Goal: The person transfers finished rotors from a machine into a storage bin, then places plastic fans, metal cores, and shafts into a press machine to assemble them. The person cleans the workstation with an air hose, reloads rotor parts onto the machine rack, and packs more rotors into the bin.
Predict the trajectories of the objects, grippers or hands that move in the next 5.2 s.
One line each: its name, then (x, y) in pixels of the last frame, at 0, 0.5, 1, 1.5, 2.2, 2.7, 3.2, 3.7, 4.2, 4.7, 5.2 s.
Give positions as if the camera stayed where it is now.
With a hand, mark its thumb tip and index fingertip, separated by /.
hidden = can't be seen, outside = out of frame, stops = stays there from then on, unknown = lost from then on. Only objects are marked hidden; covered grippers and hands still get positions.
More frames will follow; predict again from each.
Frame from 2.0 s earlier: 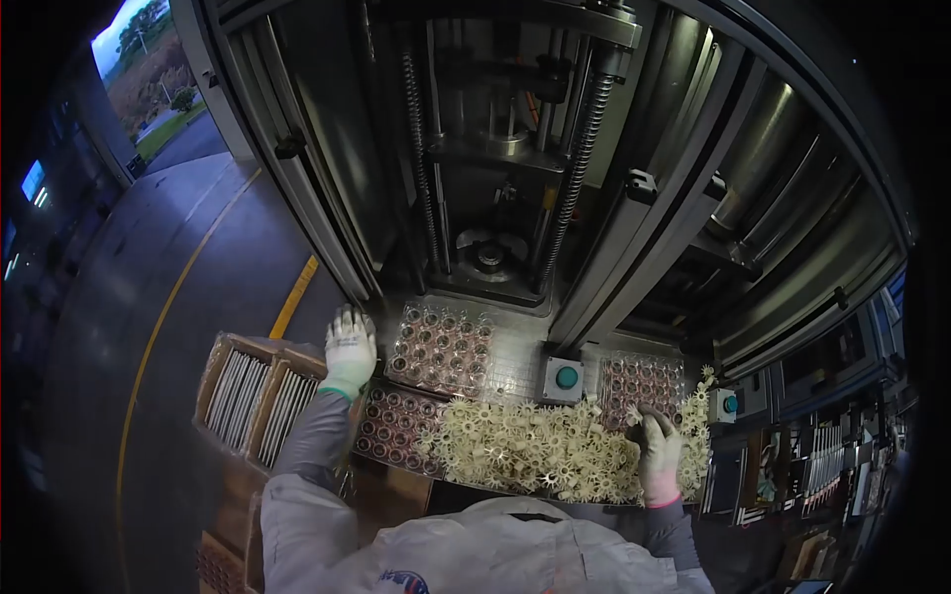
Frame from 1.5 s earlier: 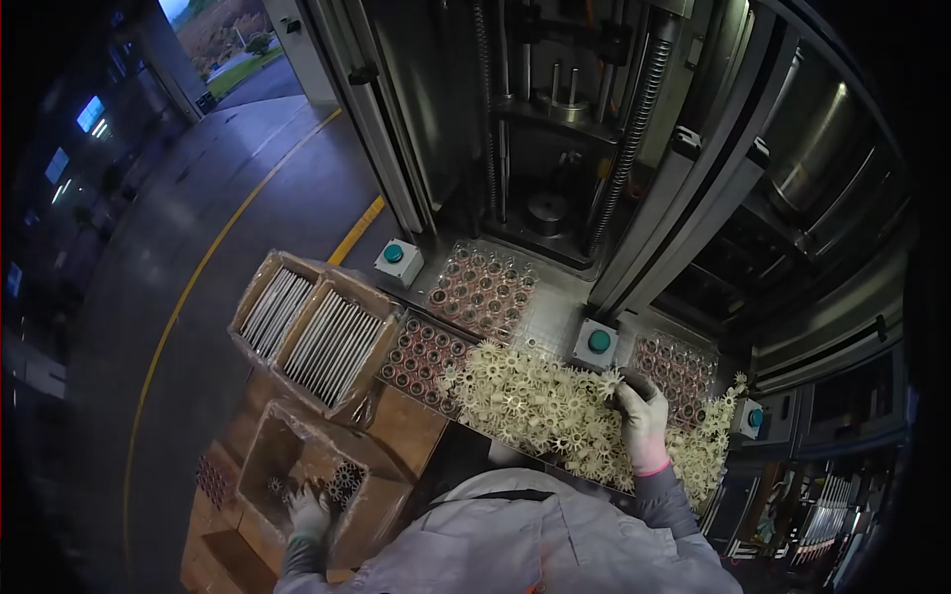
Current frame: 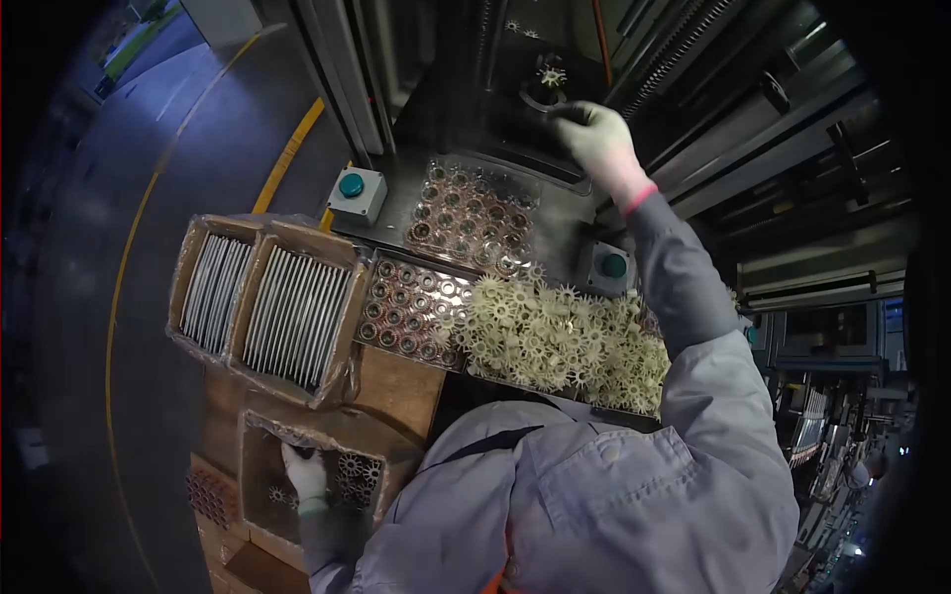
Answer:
dark slotted metal core: (302, 451) (406, 280) (567, 62) (568, 54) (557, 76) (550, 93) stops
cream plastic fan: hidden hidden (648, 319) (562, 247) (550, 70) (553, 82) stops
steel shaft: hidden hidden hidden hidden hidden hidden (350, 272) outside outside outside outside
left hand: (315, 448)/(285, 432) (429, 305)/(384, 251) (570, 67)/(571, 23) (561, 64)/(555, 30) (281, 309)/(276, 288) (352, 284)/(348, 263) (347, 308)/(331, 288) outside/(576, 17) outside (388, 214)/(363, 171) (345, 275)/(303, 245)
right hand: (557, 125)/(553, 120) (586, 295)/(578, 274) (654, 327)/(653, 311) (559, 238)/(556, 220) (547, 77)/(545, 78) (558, 256)/(553, 226) (685, 327)/(683, 310) (677, 359)/(675, 348) (676, 361)/(673, 351) (657, 355)/(654, 343) (726, 211)/(740, 203)

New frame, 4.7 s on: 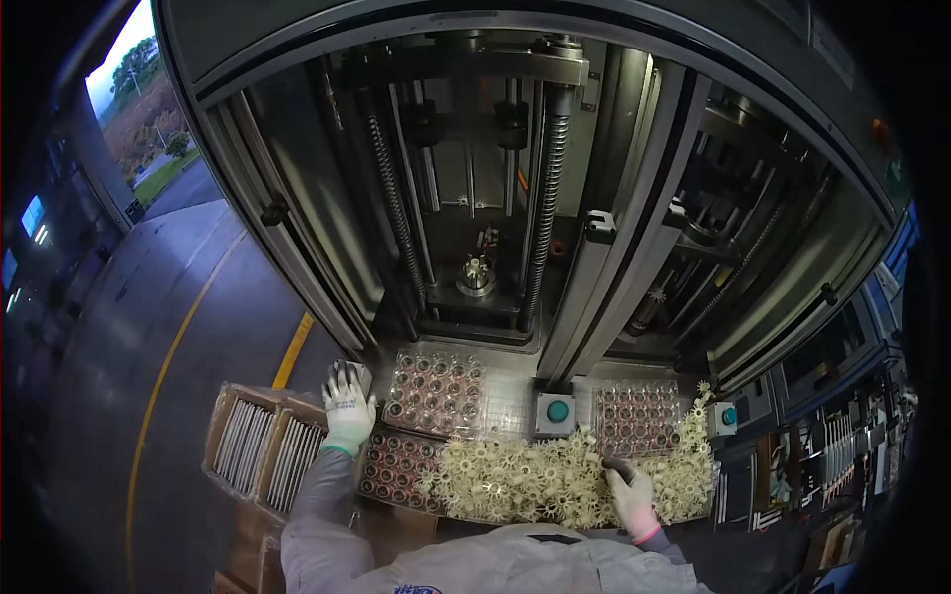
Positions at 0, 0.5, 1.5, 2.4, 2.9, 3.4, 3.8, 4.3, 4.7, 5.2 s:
assembled rotor with shaft: (648, 309) (648, 309) (815, 456) hidden hidden hidden hidden hidden hidden hidden
copper commutator ring: hidden hidden (659, 434) (617, 300) (635, 312) (658, 327) (658, 327) hidden hidden hidden
cream plastic fan: hidden hidden hidden hidden hidden hidden (714, 411) (701, 411) (694, 417) (667, 279)
left hand: (370, 396)/(347, 365) (334, 443)/(303, 422) (664, 447)/(659, 434) (633, 319)/(617, 302) (636, 343)/(636, 325) (649, 373)/(646, 340) (542, 479)/(531, 457) (334, 578)/(316, 571) (345, 568)/(350, 564) (324, 563)/(336, 559)
right hand: (609, 475)/(606, 464) (658, 320)/(674, 304) (805, 469)/(812, 469) (744, 480)/(747, 469) (738, 468)/(740, 457) (728, 425)/(745, 393) (718, 427)/(719, 403) (708, 418)/(701, 412) (699, 422)/(698, 413) (675, 277)/(673, 270)

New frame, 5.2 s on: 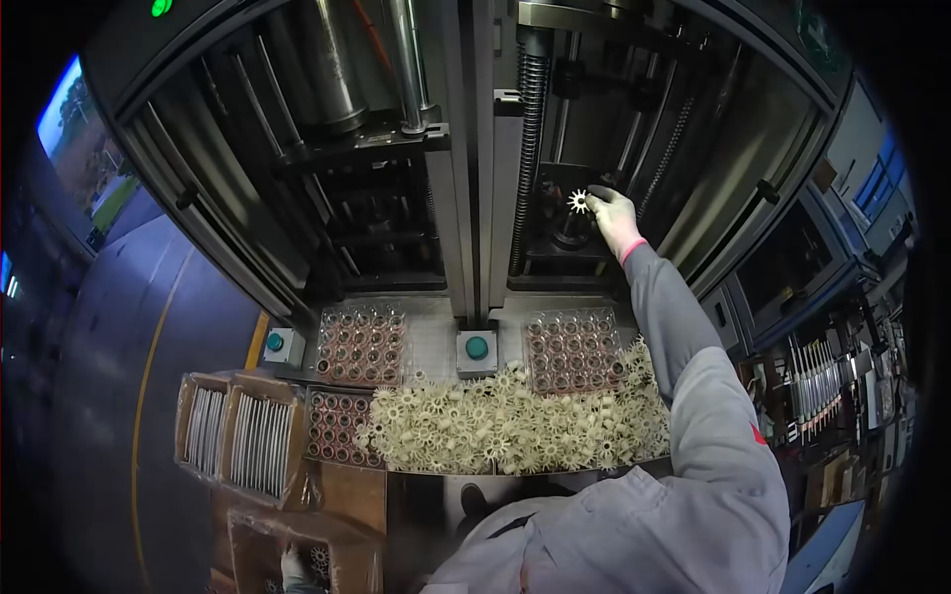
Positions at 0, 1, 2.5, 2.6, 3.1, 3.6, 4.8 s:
cream plastic fan: hidden (634, 350) (573, 203) (567, 205) (593, 209) (573, 210) hidden
steel shaft: hidden hidden hidden hidden hidden (262, 446) (571, 133)
left hand: (290, 535)/(302, 531) (236, 537)/(215, 541) (515, 396)/(504, 355) (440, 440)/(420, 411) (268, 419)/(260, 403) (269, 458)/(260, 441) (587, 143)/(582, 150)
right hand: (587, 196)/(586, 191) (639, 359)/(632, 346) (576, 200)/(578, 202) (569, 202)/(573, 203) (587, 206)/(584, 204) (576, 205)/(580, 202) (697, 422)/(699, 408)

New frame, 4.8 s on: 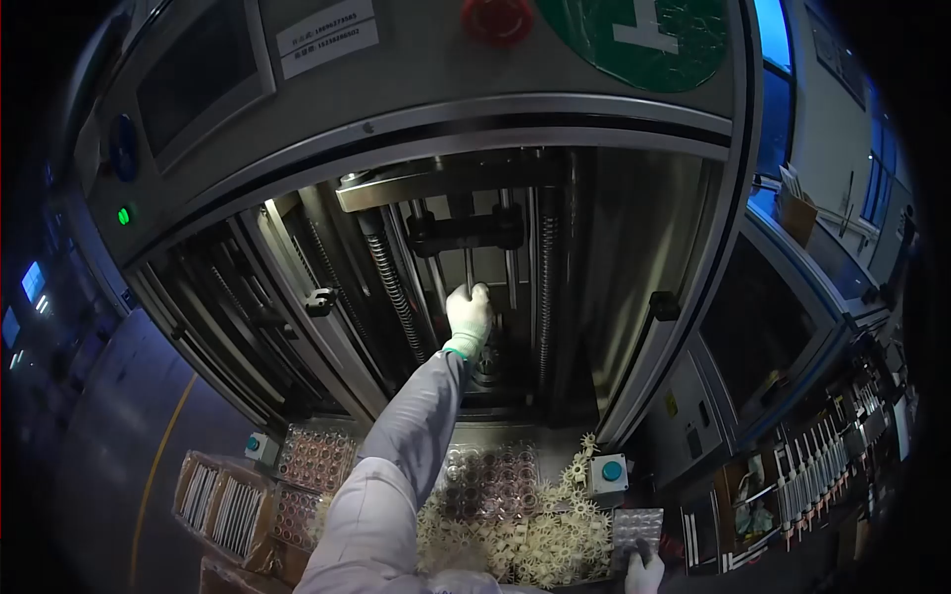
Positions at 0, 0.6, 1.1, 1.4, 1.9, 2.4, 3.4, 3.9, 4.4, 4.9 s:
dark slotted metal core: (331, 371) (331, 371) (331, 371) (331, 371) (343, 361) (416, 507) hidden hidden hidden hidden
cream plastic fan: (326, 358) (326, 358) (326, 358) (326, 358) (338, 355) (400, 496) hidden hidden hidden hidden
steel shaft: (326, 345) (326, 345) (326, 345) (326, 345) (341, 338) (384, 475) hidden hidden hidden hidden
steel shaft: (470, 273) (465, 254) (475, 285) (475, 285) (475, 285) (475, 285) (475, 285) hidden hidden hidden
copper commutator ring: hidden hidden hidden hidden hidden hidden hidden (268, 444) (334, 363) (332, 364)
cream plastic fan: hidden hidden hidden hidden hidden hidden hidden hidden (596, 552) (544, 554)
left hand: (480, 284)/(481, 289) (477, 244)/(480, 264) (429, 504)/(434, 475) (295, 501)/(292, 485) (240, 517)/(240, 510) (287, 468)/(279, 458) (290, 468)/(285, 461) (284, 452)/(284, 452) (352, 378)/(346, 373) (351, 373)/(343, 371)
right hand: (632, 549)/(637, 534) (615, 545)/(621, 528) (581, 483)/(600, 452) (429, 502)/(442, 467) (329, 367)/(348, 361) (394, 514)/(416, 505) (595, 477)/(620, 444) (581, 545)/(590, 537) (608, 554)/(608, 543) (564, 540)/(552, 529)

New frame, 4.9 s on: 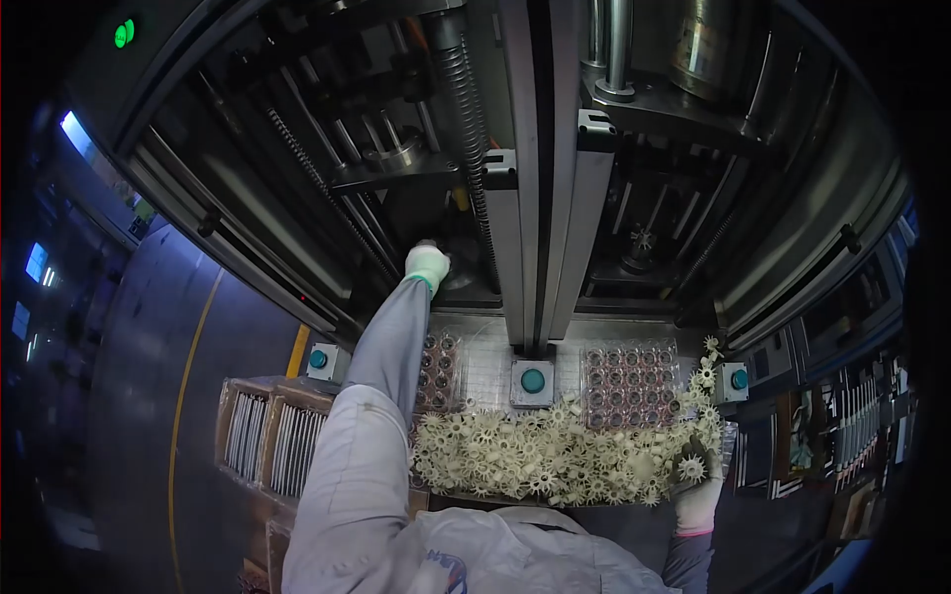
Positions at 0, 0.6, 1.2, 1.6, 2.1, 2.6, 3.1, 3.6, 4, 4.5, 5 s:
copper commutator ring: (428, 244) (430, 245) (432, 258) (443, 265) (432, 266) hidden hidden hidden hidden hidden hidden
cream plastic fan: (691, 468) (635, 454) (628, 472) (619, 461) (610, 477) (489, 444) (470, 478) (433, 451) (403, 318) (429, 227) (412, 235)
dark slotted metal core: hidden hidden hidden hidden hidden hidden hidden hidden hidden (304, 567) (332, 371)
cream plastic fan: hidden hidden hidden hidden hidden hidden hidden (465, 458) (461, 435) (456, 403) (451, 370)
left hand: (445, 254)/(432, 252) (446, 255)/(437, 249) (439, 257)/(434, 268) (442, 262)/(440, 267) (376, 302)/(369, 293) (462, 457)/(448, 418) (481, 473)/(473, 452) (295, 565)/(287, 568) (315, 573)/(291, 570) (328, 564)/(300, 555) (344, 383)/(316, 349)
right hand: (711, 452)/(698, 440) (647, 440)/(645, 423) (646, 460)/(636, 445) (648, 447)/(628, 429) (642, 446)/(616, 438) (515, 401)/(485, 402) (482, 464)/(484, 461) (458, 427)/(446, 435) (422, 309)/(422, 313) (438, 213)/(453, 225) (462, 349)/(449, 353)

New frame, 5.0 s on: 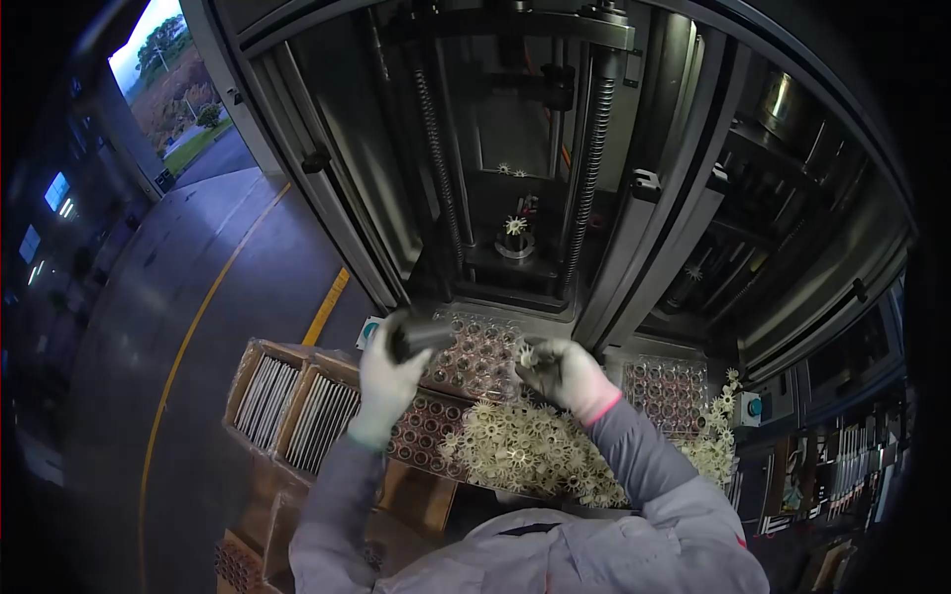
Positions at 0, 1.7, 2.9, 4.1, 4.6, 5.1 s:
dark slotted metal core: (421, 337) hidden hidden (515, 240) stops
cream plastic fan: (529, 356) (517, 219) (516, 219) (516, 230) stops
steel shaft: hidden hidden (367, 416) (513, 122) (514, 156) (514, 156)
left hand: (433, 351)/(406, 313) (303, 435)/(298, 421) (353, 447)/(345, 427) (529, 117)/(514, 128) (378, 343)/(351, 318) (433, 414)/(422, 390)
right hand: (543, 338)/(528, 341) (525, 216)/(528, 214) (521, 229)/(520, 226) (685, 489)/(683, 480) (659, 441)/(653, 430) (681, 291)/(692, 285)

